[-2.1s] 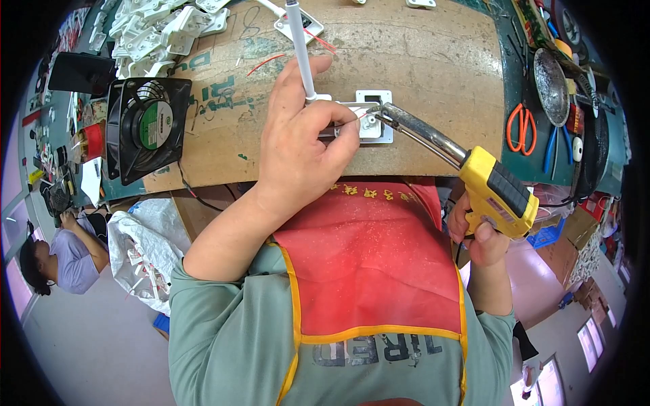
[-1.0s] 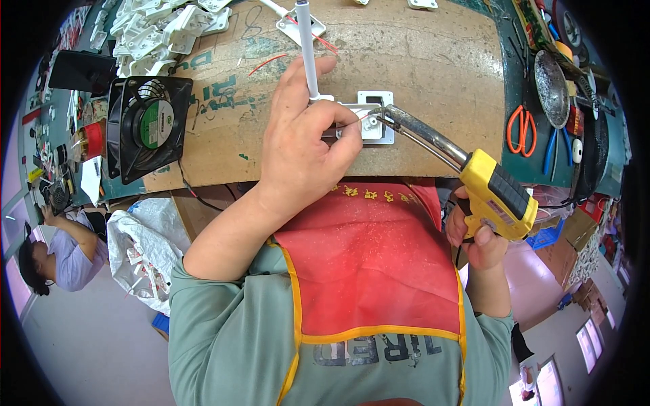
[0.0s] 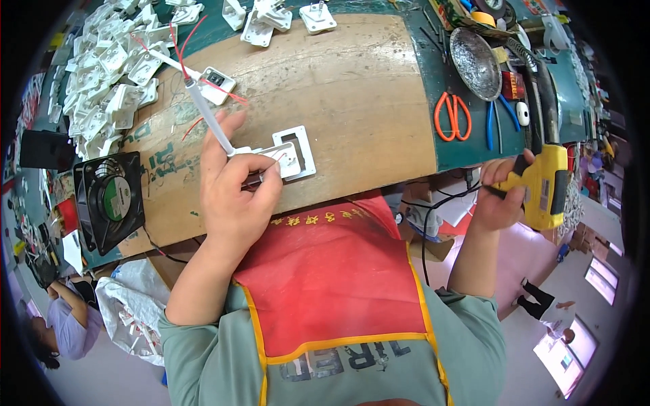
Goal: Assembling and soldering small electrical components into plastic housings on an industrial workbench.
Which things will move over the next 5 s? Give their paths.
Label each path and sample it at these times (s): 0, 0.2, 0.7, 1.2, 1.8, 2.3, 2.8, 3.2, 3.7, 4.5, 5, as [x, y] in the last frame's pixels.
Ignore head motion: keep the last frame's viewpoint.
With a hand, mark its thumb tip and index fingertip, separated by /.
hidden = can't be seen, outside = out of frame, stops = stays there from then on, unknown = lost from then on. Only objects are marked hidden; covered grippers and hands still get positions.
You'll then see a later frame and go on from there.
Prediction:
yellow soldering gun: [546, 167] [533, 137] [468, 149] [449, 169] [432, 178] [400, 191] [397, 191] [386, 197] [381, 195] [391, 194] [423, 178]
white housing assembly with tube and wires: [240, 153] [245, 151] [245, 149] [245, 146] [245, 151] [245, 151] [255, 148] [248, 149] stops
left hand: [271, 168]/[266, 168] [274, 168]/[268, 166] [273, 166]/[269, 165] [266, 173]/[262, 165] [249, 188]/[250, 182] [239, 170]/[237, 165] [251, 178]/[246, 172] [243, 178]/[237, 174] stops
right hand: [517, 178]/[509, 137] [518, 159]/[510, 133] [464, 204]/[436, 147] [446, 226]/[415, 168] [430, 237]/[400, 177] [405, 248]/[379, 202] [405, 249]/[375, 196] [390, 250]/[376, 225] [388, 254]/[369, 217] [392, 253]/[378, 226] [423, 234]/[391, 183]

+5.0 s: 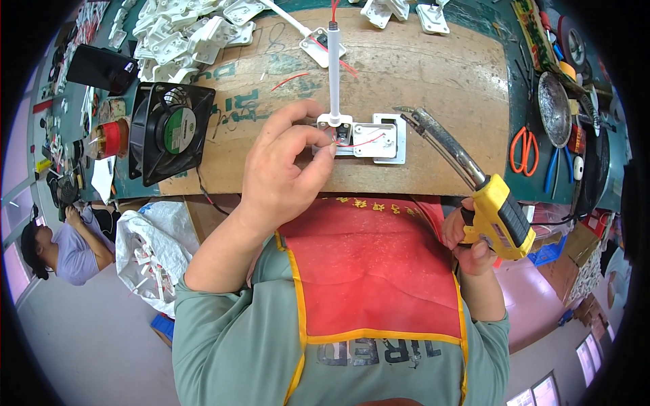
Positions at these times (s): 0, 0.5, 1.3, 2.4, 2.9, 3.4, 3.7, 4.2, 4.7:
yellow soldering gun: [492, 199] [516, 198] [563, 208] [450, 213] [444, 208] [448, 209] [453, 211] [457, 212] [473, 215]
short red wire: [289, 79] [289, 79] hidden [341, 144] [340, 144] [340, 144] [340, 144] [341, 145] [323, 156]
left hand: [328, 148]/[323, 143] [328, 149]/[324, 141] [302, 74]/[294, 68] [329, 152]/[327, 147] [329, 154]/[327, 150] [329, 153]/[327, 151] [329, 154]/[327, 152] [328, 155]/[327, 152] [315, 168]/[310, 150]
right hand: [480, 250]/[460, 195] [501, 250]/[486, 190] [547, 245]/[541, 194] [435, 256]/[434, 247] [433, 251]/[425, 232] [432, 249]/[425, 229] [440, 260]/[433, 232] [446, 265]/[436, 236] [463, 266]/[448, 212]

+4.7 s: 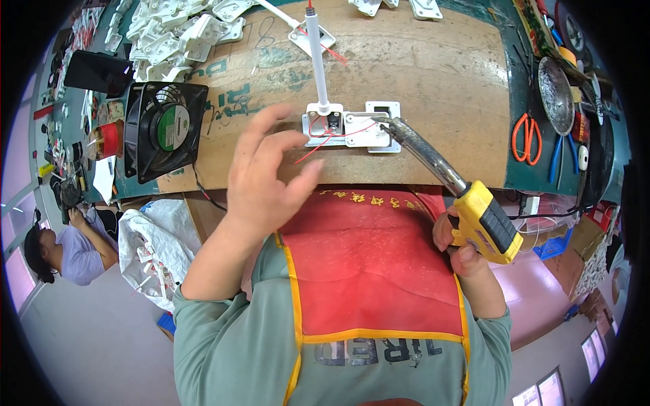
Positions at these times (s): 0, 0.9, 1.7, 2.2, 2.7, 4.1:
yellow soldering gun: [474, 205] [468, 222] [461, 224] stops
short red wire: [315, 148] [368, 139] hidden hidden hidden hidden
left hand: [308, 160]/[301, 142] [360, 143]/[357, 138] stops
right hand: [464, 259]/[448, 203] [449, 260]/[450, 253] [440, 271]/[446, 260] [440, 267]/[448, 260] [436, 264]/[443, 249] [435, 265]/[443, 250]

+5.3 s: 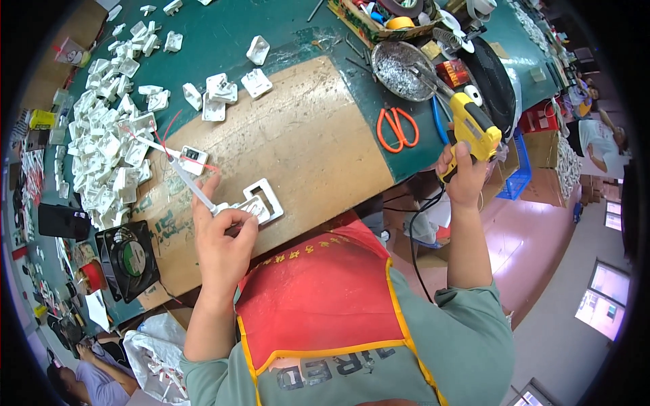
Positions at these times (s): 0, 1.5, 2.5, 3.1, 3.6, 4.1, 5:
yellow soldering gun: [466, 114] [420, 147] [363, 234] [381, 225] [464, 113] [443, 87] [454, 101]
right hand: [459, 138]/[449, 124] [441, 187]/[411, 150] [374, 268]/[376, 260] [391, 267]/[384, 241] [465, 136]/[448, 121] [455, 97]/[440, 109] [460, 134]/[459, 123]

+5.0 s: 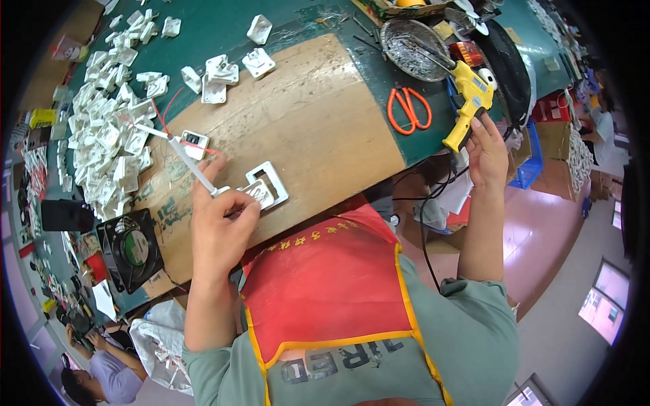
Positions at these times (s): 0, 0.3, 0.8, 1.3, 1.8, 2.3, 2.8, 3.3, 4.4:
white housing assembly with tube and wires: [220, 193] [220, 192] [229, 192] [138, 234] [140, 378] hidden hidden hidden hidden
white housing with tube and wires: [185, 141] [185, 141] [185, 141] [185, 141] [185, 141] [185, 141] [199, 130] [250, 137] [250, 137]
pile of white plastic housings: [108, 137] [108, 137] [108, 137] [108, 137] [108, 137] [108, 137] [108, 137] [108, 137] [99, 116]
left hand: [250, 207]/[247, 205] [251, 207]/[248, 205] [262, 207]/[248, 187] [181, 244]/[140, 215] [140, 366]/[138, 370] [157, 276]/[140, 271] [202, 124]/[195, 122] [154, 142]/[160, 95] [119, 165]/[115, 155]
right hand: [475, 121]/[473, 109] [477, 123]/[480, 118] [494, 130]/[492, 118] [387, 149]/[384, 130] [358, 116]/[346, 100] [359, 134]/[350, 118] [355, 145]/[350, 130] [353, 149]/[349, 135] [358, 146]/[351, 132]

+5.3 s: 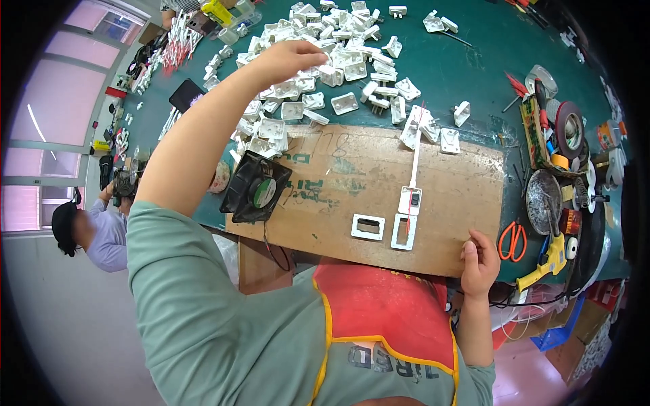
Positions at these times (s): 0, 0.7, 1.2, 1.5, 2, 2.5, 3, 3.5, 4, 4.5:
long red wire: hidden hidden hidden hidden hidden [329, 109] [419, 228] [422, 197] hidden hidden
pile of white plastic housings: [315, 69] [335, 74] [332, 73] [332, 71] [328, 66] stops
left hand: [324, 63]/[315, 56] [326, 40]/[326, 45] [283, 111]/[303, 95] [295, 109]/[297, 105] [251, 57]/[252, 52] [324, 143]/[334, 117] [408, 199]/[413, 186] [350, 146]/[357, 133] [420, 270]/[431, 261] [423, 301]/[436, 288]
right hand: [468, 245]/[471, 234] [470, 244]/[471, 233] [470, 244]/[471, 234] [470, 243]/[471, 234] [467, 241]/[469, 231] [464, 253]/[470, 237] [424, 268]/[406, 260] [468, 245]/[454, 237] [465, 226]/[442, 219] [520, 224]/[500, 219]

